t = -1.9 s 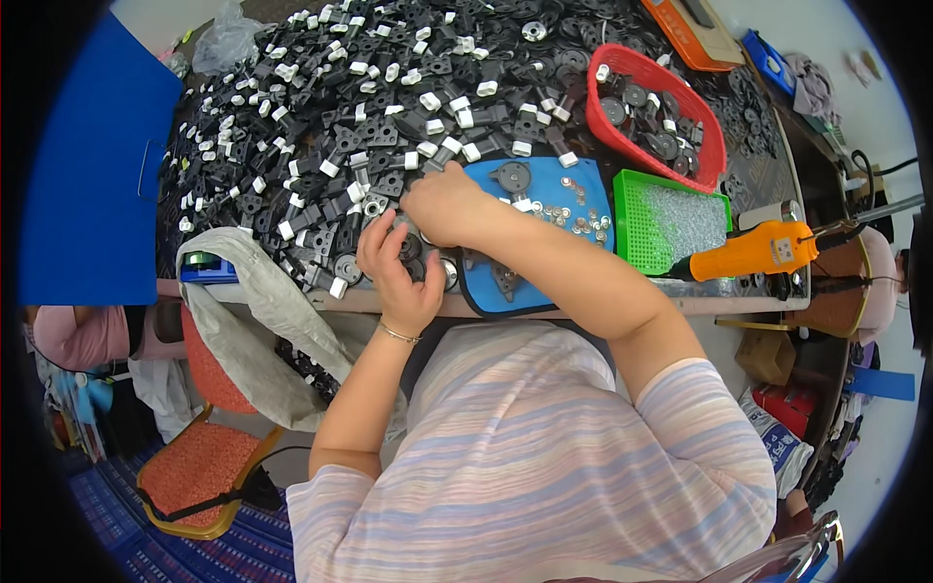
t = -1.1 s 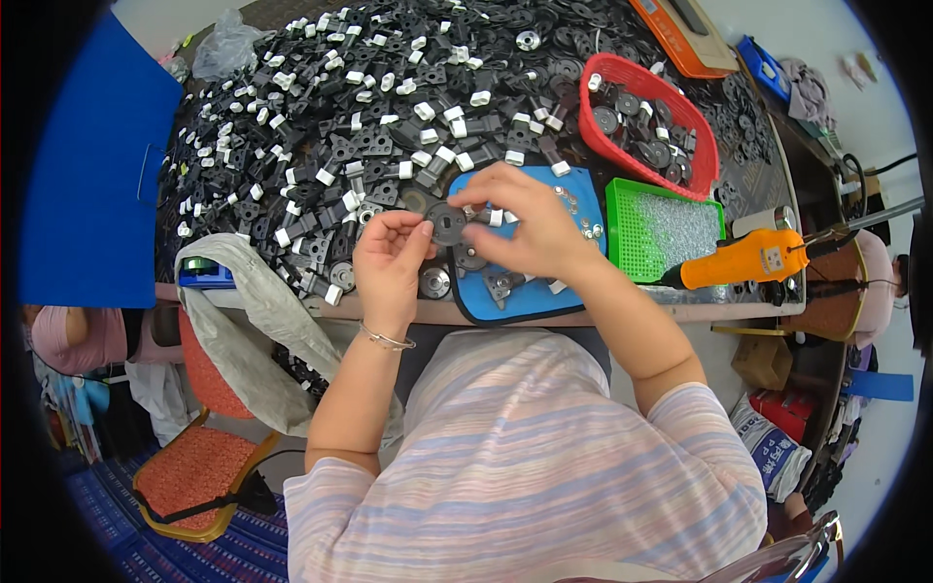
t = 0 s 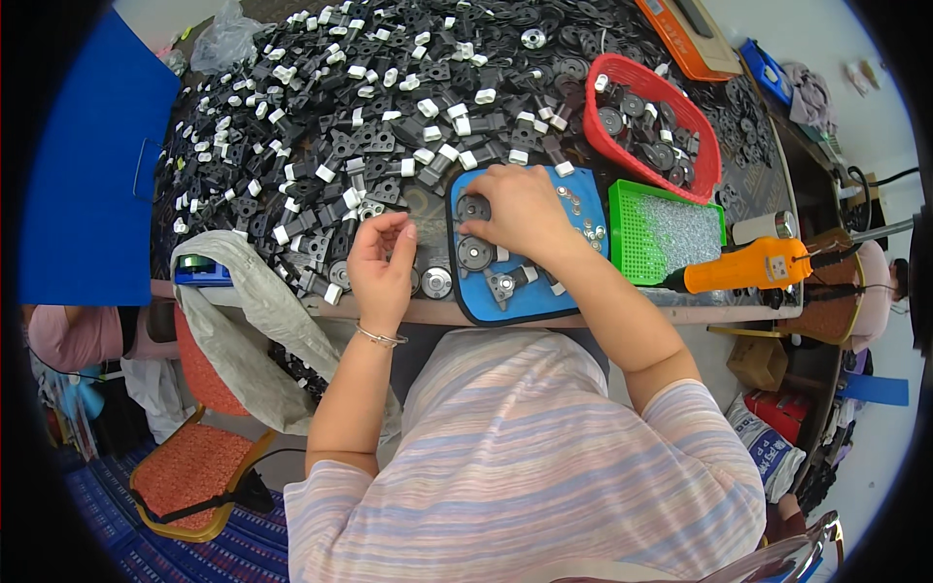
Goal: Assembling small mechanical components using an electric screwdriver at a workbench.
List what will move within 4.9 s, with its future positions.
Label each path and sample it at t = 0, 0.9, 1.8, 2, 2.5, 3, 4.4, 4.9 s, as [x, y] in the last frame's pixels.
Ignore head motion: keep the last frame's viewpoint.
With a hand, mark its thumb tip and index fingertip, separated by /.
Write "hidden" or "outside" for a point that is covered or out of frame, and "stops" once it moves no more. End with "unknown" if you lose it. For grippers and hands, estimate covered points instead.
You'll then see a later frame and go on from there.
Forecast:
black round plastic disc: hidden [408, 254] [464, 245] [476, 236] [503, 281] stops
black round plastic disc: hidden hidden hidden hidden hidden hidden [430, 279] [493, 281]
black bracket with white tip: [553, 280] [553, 280] hidden hidden hidden hidden [533, 271] [532, 269]
left hand: [412, 229]/[404, 216] [415, 271]/[405, 240] [436, 234]/[449, 230] [448, 239]/[456, 232] [423, 250]/[417, 234] [425, 249]/[419, 236] [437, 291]/[427, 273] [495, 312]/[498, 302]
right hand: [469, 228]/[475, 196] [473, 230]/[476, 196] [472, 267]/[451, 219] [487, 264]/[477, 210] [503, 308]/[513, 265] [501, 303]/[504, 265] [507, 279]/[511, 244] [502, 292]/[490, 263]

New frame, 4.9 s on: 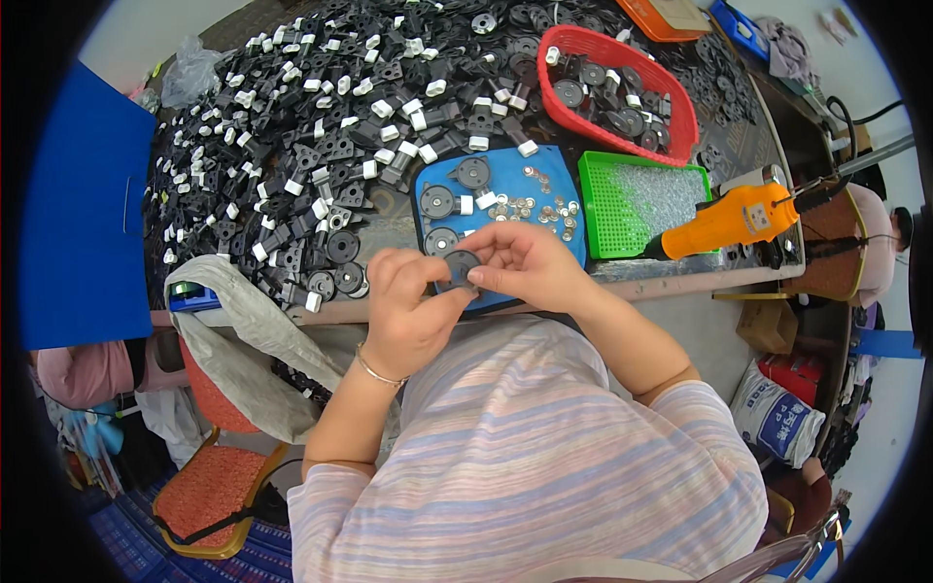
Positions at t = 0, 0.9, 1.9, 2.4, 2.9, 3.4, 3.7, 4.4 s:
black round plastic disc: [459, 271] [477, 237] [523, 237] [521, 242] [518, 241] [511, 254] stops
black bracket with white tip: [501, 254] [497, 252] [535, 254] [534, 256] [527, 259] [517, 273] stops
orange electric screwdriver: [730, 223] [730, 223] [730, 223] [730, 223] [728, 218] [747, 194] [717, 188] [709, 197]
left hand: [465, 302]/[464, 291] [467, 248]/[457, 231] [402, 241]/[393, 224] [419, 243]/[411, 224] [517, 266]/[508, 228] [510, 273]/[508, 239] stops
right hand: [470, 281]/[456, 254] [477, 269]/[482, 210] [527, 260]/[522, 221] [529, 262]/[522, 224] [682, 217]/[743, 188] [694, 193]/[720, 160] [674, 178]/[694, 161] [664, 182]/[686, 173]

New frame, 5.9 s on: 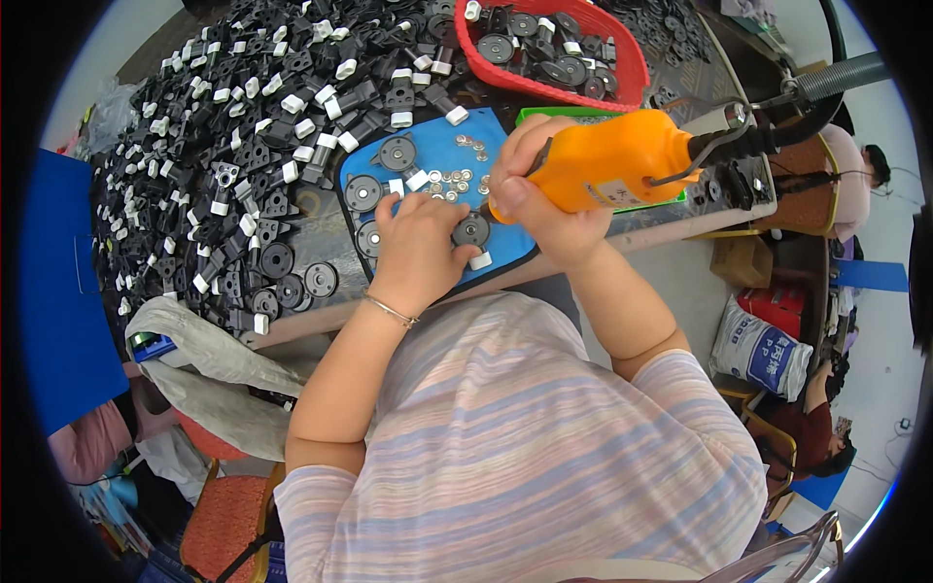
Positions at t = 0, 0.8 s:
orange electric screwdriver: [601, 165] [626, 144]
right hand: [496, 185]/[517, 165] [531, 180]/[543, 139]

